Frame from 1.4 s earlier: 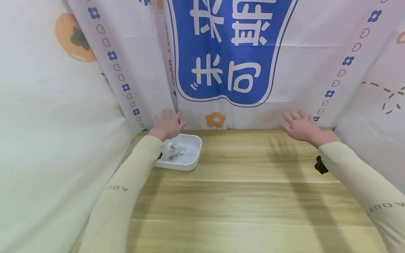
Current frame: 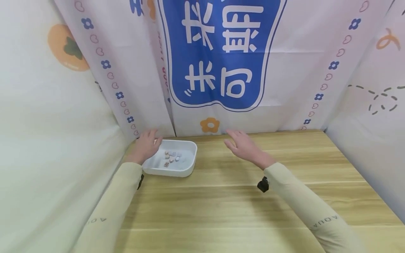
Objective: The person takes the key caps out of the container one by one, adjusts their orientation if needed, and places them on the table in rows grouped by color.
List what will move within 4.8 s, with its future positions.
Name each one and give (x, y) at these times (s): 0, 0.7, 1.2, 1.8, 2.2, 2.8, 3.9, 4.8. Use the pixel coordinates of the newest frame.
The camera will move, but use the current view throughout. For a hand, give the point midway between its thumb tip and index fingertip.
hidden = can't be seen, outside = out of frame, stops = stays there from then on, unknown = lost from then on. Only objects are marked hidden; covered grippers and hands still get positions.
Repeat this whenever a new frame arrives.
left hand: (154, 133) (147, 138) (143, 141) (145, 143) (146, 146) unknown
right hand: (219, 135) (200, 142) (186, 147) (174, 153) (163, 158) (160, 163) (160, 167) (163, 167)

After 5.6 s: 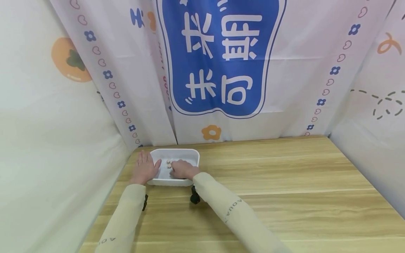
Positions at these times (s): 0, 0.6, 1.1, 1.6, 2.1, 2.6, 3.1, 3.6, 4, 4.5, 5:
pale pink key cap: (172, 171) (175, 160) (182, 156) (193, 156) (204, 157) (213, 159) (221, 162) (226, 167) (230, 171) (233, 172) (234, 174)
right hand: (168, 173) (166, 164) (175, 158) (186, 157) (197, 158) (206, 159) (214, 164) (220, 168) (223, 172) (226, 173) (228, 175)

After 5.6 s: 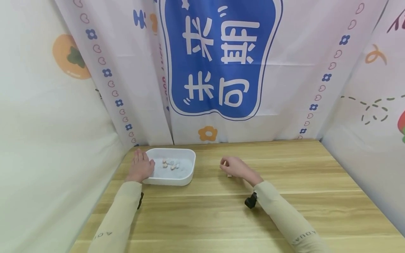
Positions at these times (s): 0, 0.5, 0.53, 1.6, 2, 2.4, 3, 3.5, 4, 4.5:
right hand: (214, 166) (202, 164) (201, 164) (177, 162) (169, 164) (162, 165) (157, 166) (159, 162) stops

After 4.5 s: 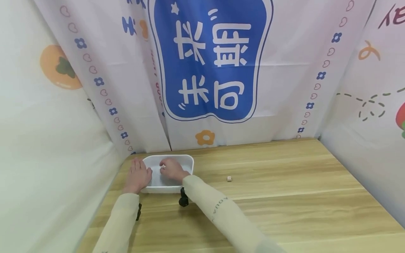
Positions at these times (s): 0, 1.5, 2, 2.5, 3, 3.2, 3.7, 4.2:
pale pink key cap: (163, 167) (160, 168) (161, 169) (162, 168) (164, 162) (167, 159) (178, 157) (191, 157)
right hand: (156, 167) (155, 168) (157, 171) (156, 168) (156, 165) (158, 162) (169, 159) (184, 156)

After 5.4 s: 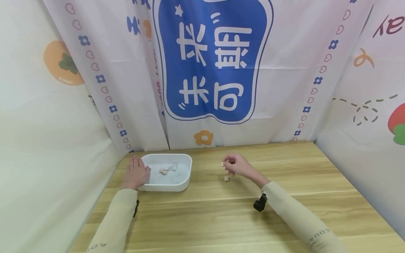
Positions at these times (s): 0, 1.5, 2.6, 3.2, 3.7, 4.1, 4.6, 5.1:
pale pink key cap: (223, 164) (233, 177) stops
right hand: (217, 164) (228, 176) (229, 177) (218, 168) (204, 166) (193, 166) (183, 166) (174, 166)

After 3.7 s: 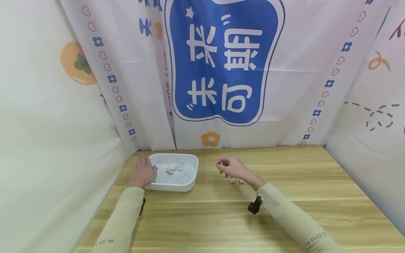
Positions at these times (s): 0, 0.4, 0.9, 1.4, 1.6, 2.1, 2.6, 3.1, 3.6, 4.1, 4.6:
right hand: (211, 167) (199, 166) (190, 166) (181, 166) (177, 167) (173, 167) (167, 170) stops

